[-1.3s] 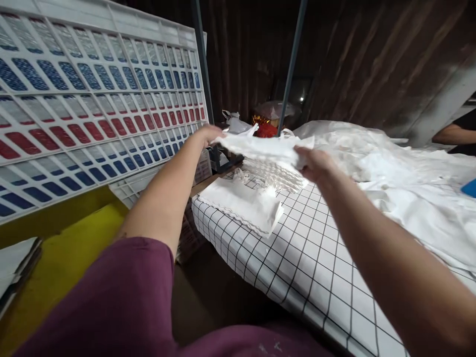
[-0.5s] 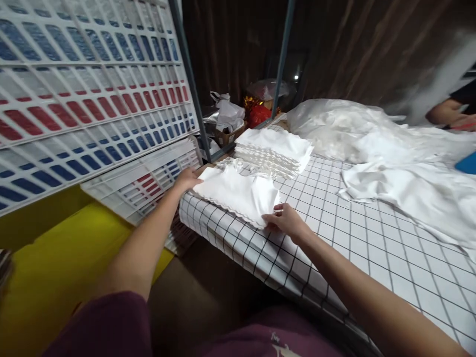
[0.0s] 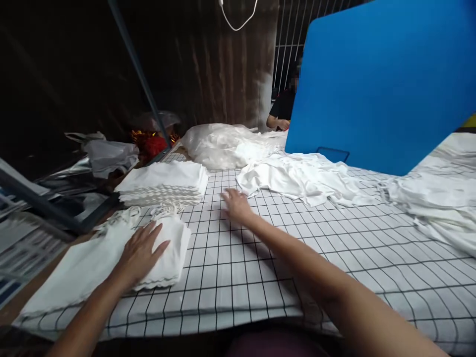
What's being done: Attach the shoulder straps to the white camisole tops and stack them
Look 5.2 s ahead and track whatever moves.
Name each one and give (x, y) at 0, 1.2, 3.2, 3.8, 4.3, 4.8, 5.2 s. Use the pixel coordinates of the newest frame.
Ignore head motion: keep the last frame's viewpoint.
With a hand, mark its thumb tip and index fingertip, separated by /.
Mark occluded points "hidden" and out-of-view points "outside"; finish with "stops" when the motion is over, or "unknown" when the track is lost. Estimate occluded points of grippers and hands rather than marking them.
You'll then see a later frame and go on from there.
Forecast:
white camisole top with scalloped hem: hidden (251, 271) (232, 265) (300, 229) (276, 218) (262, 157) (273, 255)
left hand: (167, 239)/(165, 225) (245, 231)/(240, 225) (202, 186)/(209, 188) (287, 267)/(284, 261) (218, 181)/(211, 186) (208, 169)/(200, 165) (221, 289)/(219, 288)
right hand: (221, 212)/(220, 200) (275, 268)/(282, 264) outside/(333, 356) (314, 183)/(315, 194) (326, 170)/(327, 174) (329, 157)/(321, 156) (346, 273)/(337, 270)

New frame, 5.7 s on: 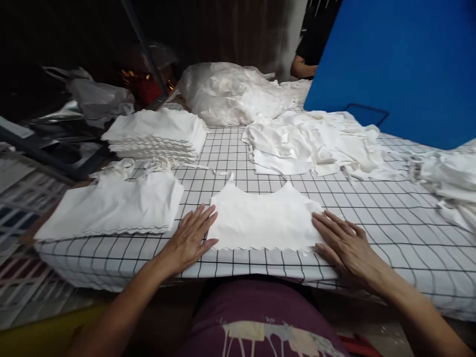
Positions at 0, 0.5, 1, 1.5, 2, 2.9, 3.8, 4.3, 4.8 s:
left hand: (214, 240)/(219, 214) (219, 212)/(217, 203) (221, 204)/(219, 204) (214, 204)/(209, 205) (205, 211)/(201, 217) (252, 217)/(255, 203) (299, 207)/(299, 196) stops
right hand: (321, 245)/(313, 221) (343, 222)/(339, 205) (315, 231)/(312, 212) (313, 232)/(312, 210) (315, 236)/(312, 212) (320, 207)/(311, 194) (289, 169)/(288, 171) (346, 194)/(334, 201) (288, 171)/(299, 186)

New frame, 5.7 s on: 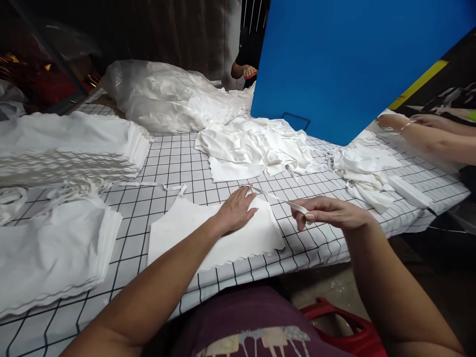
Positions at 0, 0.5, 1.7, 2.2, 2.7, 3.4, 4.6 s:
left hand: (256, 208)/(257, 195) (255, 207)/(254, 180) (256, 207)/(255, 180) (245, 187)/(236, 164) (244, 188)/(240, 188) (238, 191)/(240, 194) (243, 212)/(239, 212)
right hand: (306, 217)/(301, 231) (292, 228)/(282, 229) (312, 235)/(303, 238) (262, 172)/(263, 177) (244, 179)/(245, 180) (241, 190)/(238, 190) (244, 204)/(245, 207)

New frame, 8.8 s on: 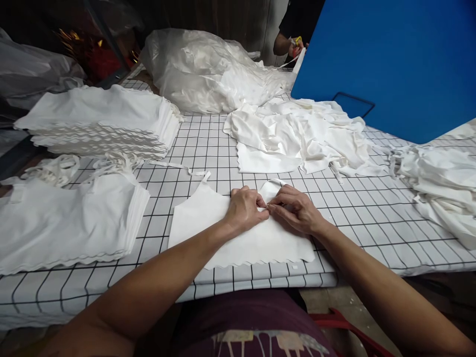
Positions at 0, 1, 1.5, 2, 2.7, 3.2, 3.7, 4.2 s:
left hand: (265, 211)/(264, 212) (269, 209)/(264, 212) (269, 207)/(270, 209) (274, 209)/(273, 210) (269, 209)/(270, 188) (278, 213)/(273, 189) (279, 212)/(273, 189) (225, 203)/(231, 195)
right hand: (272, 207)/(272, 210) (274, 204)/(279, 211) (271, 196)/(275, 204) (283, 203)/(274, 202) (257, 143)/(265, 150) (255, 152)/(267, 154) (286, 198)/(286, 171) (276, 217)/(270, 202)

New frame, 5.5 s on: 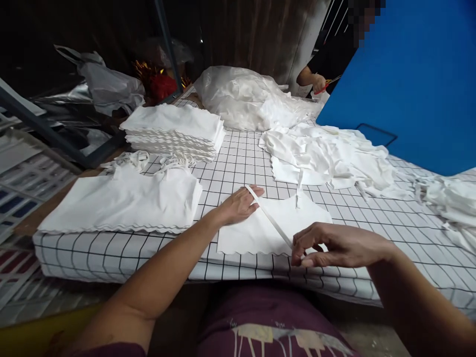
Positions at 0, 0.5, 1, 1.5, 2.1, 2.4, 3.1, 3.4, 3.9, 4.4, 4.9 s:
left hand: (259, 205)/(264, 193) (252, 178)/(253, 172) (248, 178)/(247, 179) (247, 182)/(245, 185) (247, 182)/(245, 185) (254, 181)/(251, 183) (260, 211)/(258, 207) (260, 209)/(255, 210) (261, 208)/(252, 209) unknown
right hand: (306, 267)/(292, 269) (271, 172)/(265, 165) (248, 166)/(245, 161) (251, 158)/(247, 152) (249, 167)/(251, 169) (253, 180)/(257, 185) (262, 195)/(268, 201) (262, 201)/(271, 206) (259, 202)/(265, 207) (250, 181)/(253, 177) (246, 157)/(244, 155)

